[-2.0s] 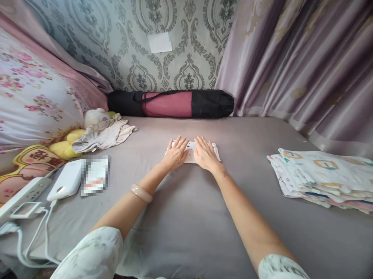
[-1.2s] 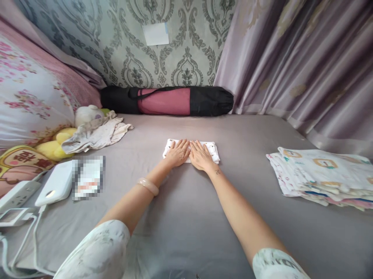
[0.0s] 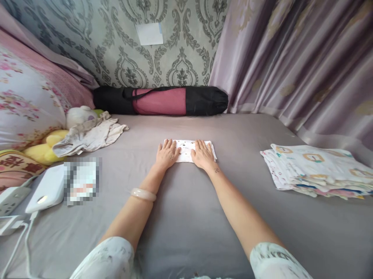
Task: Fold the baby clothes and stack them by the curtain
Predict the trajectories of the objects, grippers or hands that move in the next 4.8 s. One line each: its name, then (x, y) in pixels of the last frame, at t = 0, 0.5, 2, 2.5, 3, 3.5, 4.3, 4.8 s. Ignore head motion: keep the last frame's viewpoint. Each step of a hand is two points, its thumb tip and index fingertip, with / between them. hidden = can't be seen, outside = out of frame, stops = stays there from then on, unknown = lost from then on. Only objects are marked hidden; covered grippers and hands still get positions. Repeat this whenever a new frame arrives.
left hand: (179, 148)/(177, 142) (174, 147)/(172, 141) (164, 146)/(165, 142) (155, 145)/(159, 140) (156, 145)/(160, 140) (152, 144)/(156, 139) (165, 142)/(168, 136) (183, 148)/(184, 141)
right hand: (194, 149)/(197, 141) (201, 149)/(205, 142) (186, 145)/(189, 139) (179, 147)/(182, 139) (169, 146)/(174, 139) (160, 146)/(164, 138) (176, 146)/(177, 137) (185, 149)/(185, 140)

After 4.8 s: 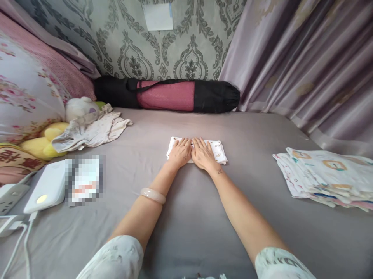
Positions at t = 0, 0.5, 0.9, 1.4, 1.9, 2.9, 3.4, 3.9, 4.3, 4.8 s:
small white baby garment with dark specks: (196, 150) (196, 150) (196, 150) (196, 150) (196, 150) (196, 151) (195, 152) (215, 149) (289, 157) (370, 171)
left hand: (191, 147)/(191, 140) (191, 146)/(190, 138) (191, 147)/(188, 139) (188, 147)/(184, 140) (185, 146)/(178, 139) (173, 146)/(167, 147) (175, 147)/(168, 148) (198, 137)/(193, 139) (261, 143)/(254, 144) (343, 161)/(330, 162)
right hand: (194, 149)/(193, 140) (196, 147)/(198, 138) (196, 147)/(199, 139) (199, 147)/(204, 139) (207, 146)/(213, 140) (218, 151)/(220, 152) (219, 153)/(219, 151) (242, 151)/(241, 151) (335, 154)/(331, 155) outside

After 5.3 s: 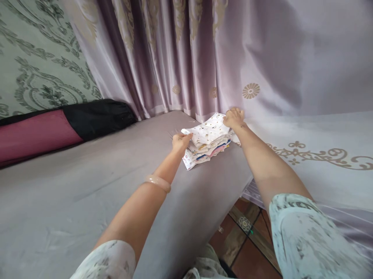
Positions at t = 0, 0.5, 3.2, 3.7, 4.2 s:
right hand: (224, 118)/(227, 117) (222, 125)/(226, 124) (90, 188)/(93, 184) stops

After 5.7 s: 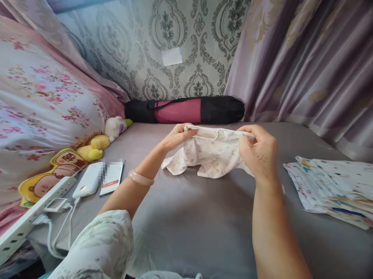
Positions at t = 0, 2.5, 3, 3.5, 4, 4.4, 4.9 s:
pale pink long-sleeved baby shirt: (213, 153) (204, 134) (214, 130) (213, 129) (208, 133) (202, 161) (204, 191)
left hand: (199, 131)/(199, 135) (169, 97)/(164, 102) unknown
right hand: (246, 138)/(236, 134) (243, 97)/(247, 101) (245, 84)/(248, 90) (245, 87)/(251, 93) (247, 92)/(250, 101) (273, 100)/(270, 109) (223, 152)/(226, 155)

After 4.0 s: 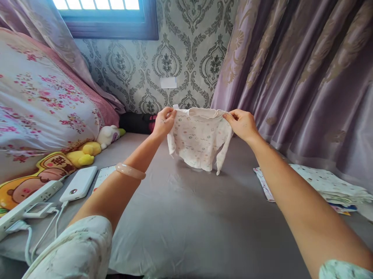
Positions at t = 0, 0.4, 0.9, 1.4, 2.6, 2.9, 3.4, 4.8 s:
pale pink long-sleeved baby shirt: (198, 139) (196, 152) (193, 193) (191, 187) (191, 176) stops
left hand: (176, 112)/(176, 116) (160, 112)/(159, 114) (176, 156)/(176, 159) (176, 152)/(175, 155) (184, 147)/(182, 149) (185, 147)/(183, 145) (207, 156)/(211, 155) (212, 160)/(212, 156)
right hand: (222, 113)/(225, 119) (231, 118)/(233, 123) (208, 158)/(211, 160) (205, 157)/(207, 157) (199, 149)/(200, 149) (208, 147)/(206, 145) (228, 175)/(233, 173) (243, 170)/(243, 169)

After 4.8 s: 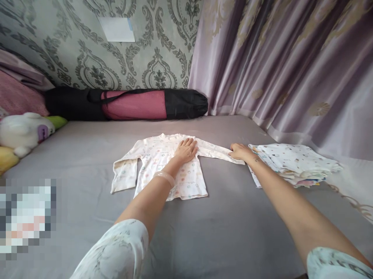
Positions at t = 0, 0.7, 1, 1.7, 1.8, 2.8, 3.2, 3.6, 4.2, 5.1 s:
left hand: (197, 148)/(196, 142) (198, 148)/(195, 140) (197, 148)/(195, 140) (197, 148)/(195, 140) (197, 148)/(195, 141) (134, 177)/(134, 166) (121, 175)/(110, 183) (118, 173)/(116, 169) (83, 157)/(91, 152) (85, 152)/(82, 151)
right hand: (230, 154)/(230, 152) (235, 146)/(233, 145) (236, 147)/(233, 146) (206, 149)/(206, 143) (213, 150)/(213, 144) (179, 142)/(185, 136) stops

